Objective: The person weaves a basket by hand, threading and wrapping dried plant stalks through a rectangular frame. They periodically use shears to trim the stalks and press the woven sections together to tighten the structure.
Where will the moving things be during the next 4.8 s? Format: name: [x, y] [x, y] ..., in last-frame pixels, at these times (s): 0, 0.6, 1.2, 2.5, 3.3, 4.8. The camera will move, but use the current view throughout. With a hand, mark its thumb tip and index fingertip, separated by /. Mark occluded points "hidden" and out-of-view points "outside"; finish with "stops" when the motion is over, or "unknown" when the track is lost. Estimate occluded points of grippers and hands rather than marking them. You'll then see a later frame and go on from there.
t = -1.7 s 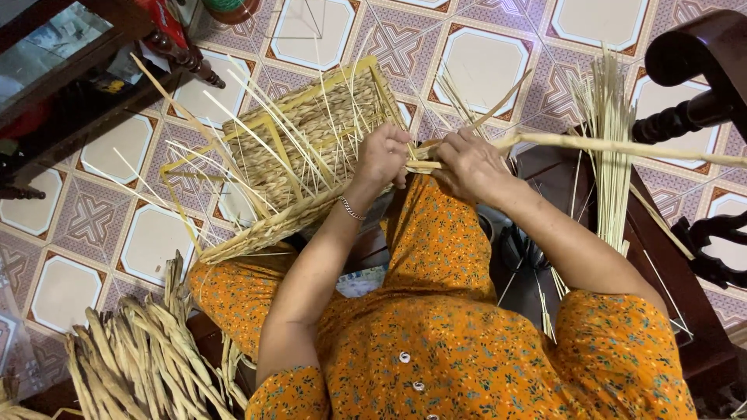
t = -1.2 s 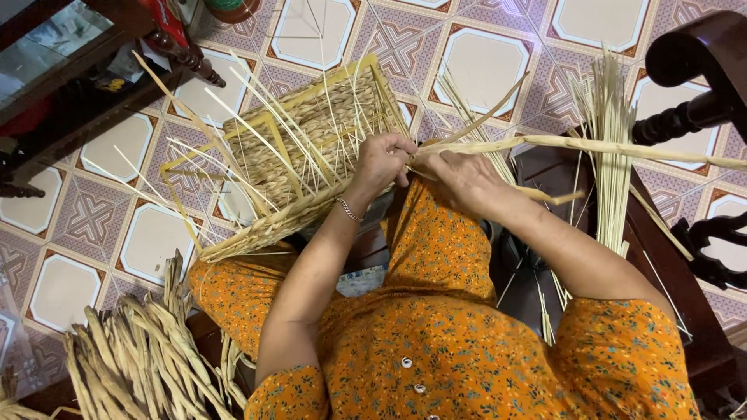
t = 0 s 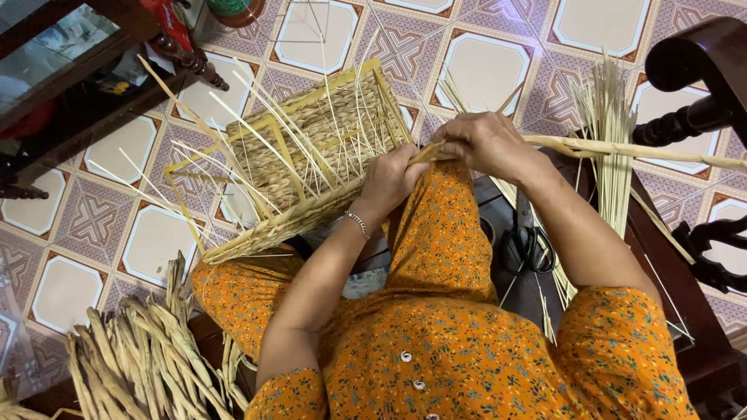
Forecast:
rectangular woven basket with yellow frame: [303, 157] [303, 158] [305, 156] [289, 148] [283, 168] [281, 166]
long dried plant stalk: [613, 149] [619, 142] [615, 175] [330, 111] [387, 121] hidden
thick bent dried plant stalk: [531, 140] [528, 102] [503, 131] [372, 217] [355, 239] [358, 278]
left hand: [426, 163]/[419, 160] [420, 152]/[415, 144] [410, 143]/[411, 150] [236, 242]/[232, 231] [256, 239]/[248, 228] [261, 222]/[256, 211]
right hand: [439, 150]/[436, 141] [429, 127]/[434, 117] [434, 150]/[434, 149] [414, 104]/[410, 110] [301, 220]/[295, 208] [285, 235]/[284, 230]

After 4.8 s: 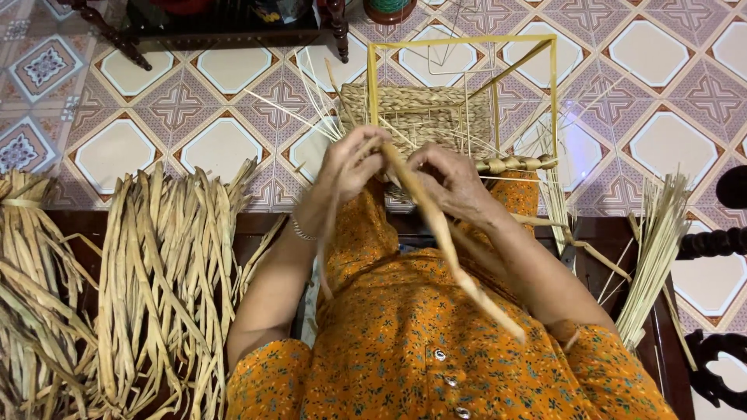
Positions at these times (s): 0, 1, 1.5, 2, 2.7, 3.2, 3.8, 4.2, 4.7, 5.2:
long dried plant stalk: hidden [461, 287] [470, 284] [450, 288] [445, 281] [420, 199] [388, 95] [398, 90] [395, 89] [391, 94]
thick bent dried plant stalk: [446, 245] [557, 120] [519, 201] [472, 205] [499, 195] [482, 214] [424, 199] [477, 207] [472, 185] [493, 201]
left hand: [384, 156]/[387, 144] [401, 165]/[399, 168] [399, 159]/[400, 162] [391, 151]/[384, 162] [388, 151]/[381, 151] [381, 159]/[379, 157] [384, 162]/[378, 130] [389, 160]/[381, 143] [381, 172]/[378, 160] [419, 186]/[414, 176]
right hand: [406, 175]/[407, 171] [421, 172]/[423, 159] [422, 197]/[419, 189] [422, 209]/[420, 184] [413, 217]/[415, 188] [388, 188]/[389, 180] [412, 174]/[410, 164] [404, 228]/[422, 218] [432, 180]/[448, 173] [440, 210]/[445, 203]

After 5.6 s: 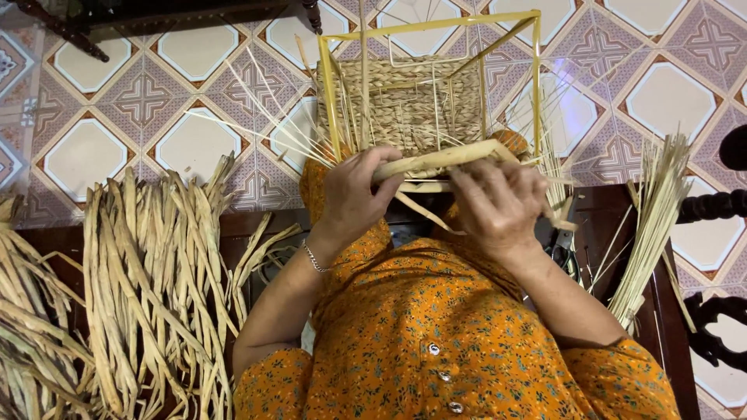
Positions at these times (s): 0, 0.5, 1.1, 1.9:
long dried plant stalk: [364, 76] [358, 75] [359, 77] [343, 74]
thick bent dried plant stalk: [467, 154] [464, 167] [453, 167] [469, 217]
left hand: [402, 174]/[397, 155] [406, 182]/[388, 166] [390, 180]/[380, 178] [391, 156]/[351, 100]
right hand: [453, 176]/[459, 167] [429, 217]/[431, 206] [403, 170]/[421, 154] [414, 198]/[423, 192]

